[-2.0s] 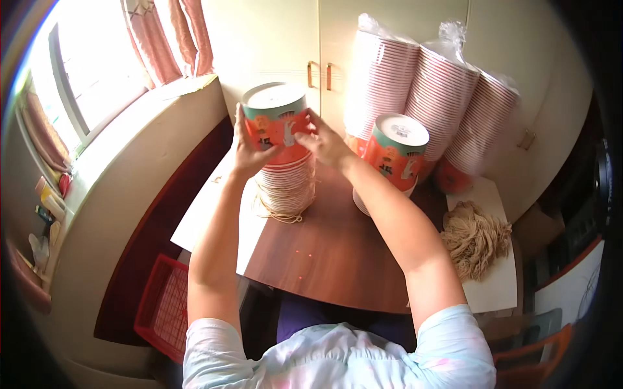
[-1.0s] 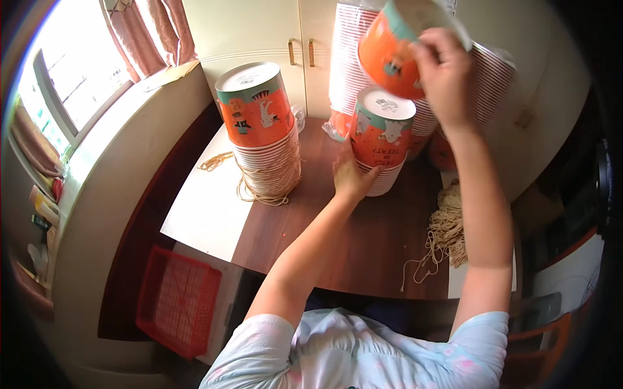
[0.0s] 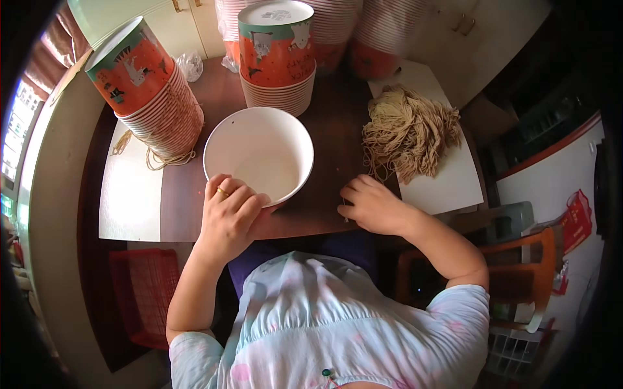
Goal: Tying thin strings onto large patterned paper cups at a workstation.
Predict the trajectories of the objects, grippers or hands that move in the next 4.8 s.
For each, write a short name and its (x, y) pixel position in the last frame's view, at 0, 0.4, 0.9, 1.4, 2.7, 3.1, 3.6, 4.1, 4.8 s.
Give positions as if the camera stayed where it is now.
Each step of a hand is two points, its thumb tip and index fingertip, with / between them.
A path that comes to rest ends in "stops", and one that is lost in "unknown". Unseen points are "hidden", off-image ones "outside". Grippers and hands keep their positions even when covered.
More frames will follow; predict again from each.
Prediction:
orange patterned paper cup: (259, 159) (251, 163) (251, 163) (251, 163) (251, 163) (251, 163) (251, 163) (251, 163) (266, 177)
thin beige string: (347, 209) (327, 208) (342, 186) (327, 199) outside (281, 23) (304, 55) (335, 107) (224, 148)
looped beige string: hidden hidden hidden hidden (351, 27) (278, 98) (336, 137) (334, 129) (334, 129)
left hand: (266, 209)/(264, 201) (295, 241)/(298, 228) (302, 233)/(304, 226) (304, 243)/(300, 242) (230, 157)/(231, 148) (285, 117)/(276, 79) (340, 125)/(339, 118) (225, 118)/(225, 110) (233, 152)/(241, 148)
right hand: (355, 214)/(350, 210) (335, 209)/(337, 206) (315, 229)/(313, 222) (315, 238)/(308, 234) outside outside unknown

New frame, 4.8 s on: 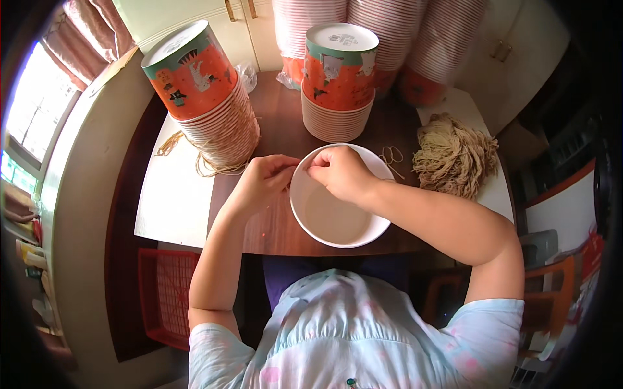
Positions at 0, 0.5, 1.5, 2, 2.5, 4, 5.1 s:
orange patterned paper cup: (341, 199) (352, 196) (368, 187) (362, 192) (357, 191) (333, 178) (298, 181)
thin beige string: (310, 169) (381, 169) (344, 233) (339, 238) (335, 247) (315, 232) (309, 235)
left hand: (293, 168)/(301, 166) (299, 186)/(300, 183) (332, 222)/(336, 218) (330, 246)/(329, 240) (327, 240)/(328, 234) (310, 239)/(306, 233) (306, 246)/(302, 240)
right hand: (309, 171)/(313, 177) (311, 178)/(314, 184) (349, 254)/(354, 253) (334, 263)/(334, 255) (349, 253)/(346, 243) (326, 239)/(322, 230) (317, 232)/(305, 230)

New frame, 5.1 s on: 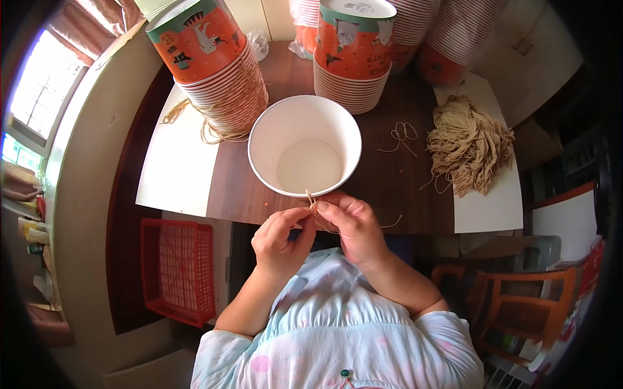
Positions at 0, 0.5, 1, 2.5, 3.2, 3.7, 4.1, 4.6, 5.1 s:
orange patterned paper cup: (305, 147) (306, 146) (308, 147) (310, 147) (298, 151) (292, 152) (296, 155) (325, 161) (298, 208)
thin beige string: (313, 207) (313, 208) (312, 211) (318, 210) (321, 203) (313, 206) (321, 226) (314, 207) (343, 128)
left hand: (310, 219)/(305, 211) (309, 220)/(309, 212) (300, 223)/(300, 216) (310, 218)/(307, 218) (309, 219)/(305, 213) (314, 234)/(313, 231) (315, 255)/(318, 255) (242, 235)/(251, 234) (308, 141)/(306, 147)
right hand: (323, 204)/(310, 201) (322, 208)/(313, 204) (327, 199)/(318, 201) (325, 202)/(318, 199) (332, 192)/(331, 193) (320, 224)/(315, 211) (323, 204)/(324, 197) (388, 186)/(371, 160) (351, 95)/(341, 111)

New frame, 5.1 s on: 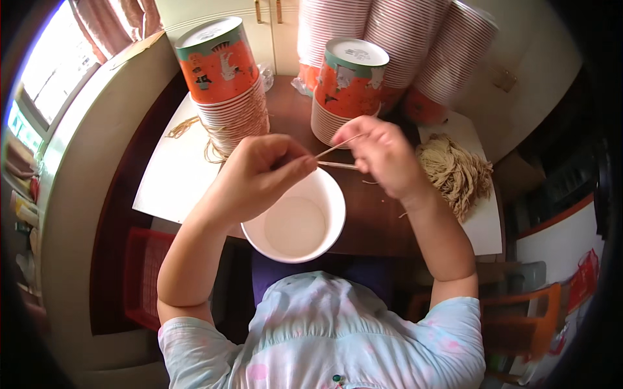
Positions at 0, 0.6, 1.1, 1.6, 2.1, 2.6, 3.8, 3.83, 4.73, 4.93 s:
orange patterned paper cup: (295, 216) (345, 194) (340, 201) (340, 201) (340, 201) (347, 211) (331, 222) (331, 221) (336, 222) (356, 211)
thin beige string: (336, 156) (388, 175) (331, 176) (321, 186) (324, 187) (393, 212) (357, 243) (357, 243) (361, 241) (398, 224)
left hand: (308, 163)/(305, 168) (328, 170)/(328, 168) (315, 165)/(325, 182) (318, 189)/(318, 191) (317, 189)/(319, 187) (318, 177)/(321, 156) (309, 175)/(302, 174) (308, 176)/(302, 173) (308, 183)/(308, 174) (313, 198)/(312, 184)
right hand: (344, 129)/(335, 142) (407, 191)/(404, 180) (327, 182)/(315, 168) (331, 188)/(322, 180) (333, 183)/(333, 180) (346, 165)/(345, 162) (355, 187)/(356, 185) (355, 187)/(356, 186) (357, 185)/(358, 183) (354, 172)/(354, 168)

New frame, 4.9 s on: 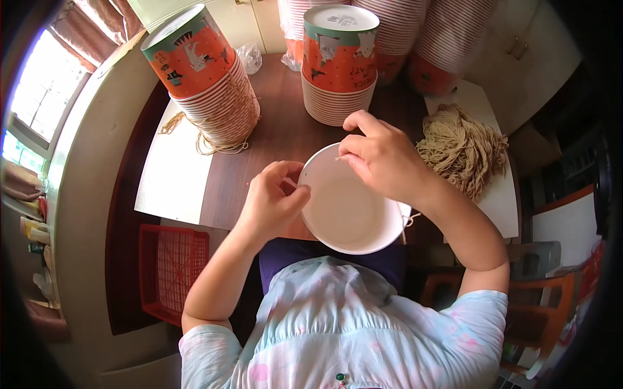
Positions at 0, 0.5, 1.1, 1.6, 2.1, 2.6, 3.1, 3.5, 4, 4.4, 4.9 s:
orange patterned paper cup: (352, 199) (357, 204) (357, 204) (358, 190) (327, 167) (325, 165) (329, 172) (329, 175) (327, 169) (299, 166) (293, 167)
thin beige string: (400, 214) (314, 187) (311, 187) (319, 196) (333, 210) (344, 130) (330, 177) (333, 181) (320, 198) (299, 203) (294, 196)
left hand: (304, 187)/(303, 171) (299, 193)/(305, 187) (301, 194)/(304, 186) (296, 206)/(296, 204) (304, 222)/(311, 225) (315, 235)/(317, 226) (308, 236)/(309, 234) (304, 239)/(303, 235) (304, 233)/(299, 228) (297, 232)/(292, 226) (291, 234)/(290, 225)
right hand: (346, 156)/(346, 152) (322, 187)/(325, 190) (319, 187)/(321, 191) (316, 211)/(326, 193) (353, 219)/(358, 210) (304, 212)/(308, 198) (333, 232)/(324, 224) (330, 235)/(329, 233) (320, 235)/(319, 224) (308, 229)/(303, 221) (311, 223)/(302, 221)

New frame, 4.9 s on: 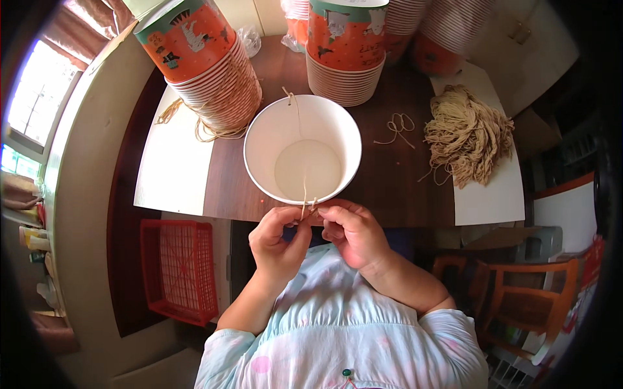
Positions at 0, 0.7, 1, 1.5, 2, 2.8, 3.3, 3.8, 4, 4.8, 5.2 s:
orange patterned paper cup: (303, 150) (301, 150) (303, 150) (292, 150) (293, 150) (282, 152) (283, 152) (285, 153) (289, 150) stops
thin beige string: (305, 180) (305, 176) (311, 176) (295, 171) (293, 171) (281, 174) (283, 170) (280, 160) (267, 160) (295, 158) (306, 153)
left hand: (304, 221)/(302, 212) (308, 224)/(308, 214) (306, 226)/(304, 217) (306, 223)/(304, 219) (301, 221)/(300, 220) (301, 223)/(302, 217) (299, 225)/(297, 223) (276, 221)/(276, 220) (254, 199)/(255, 200) (294, 205)/(292, 201) (271, 200)/(266, 198)
right hand: (324, 208)/(315, 207) (326, 207)/(315, 206) (328, 205)/(317, 204) (328, 203)/(317, 200) (328, 203)/(318, 201) (329, 195)/(320, 198) (315, 211)/(312, 201) (309, 205)/(312, 200) (310, 203)/(309, 193) (301, 212)/(309, 203) (307, 210)/(308, 206)

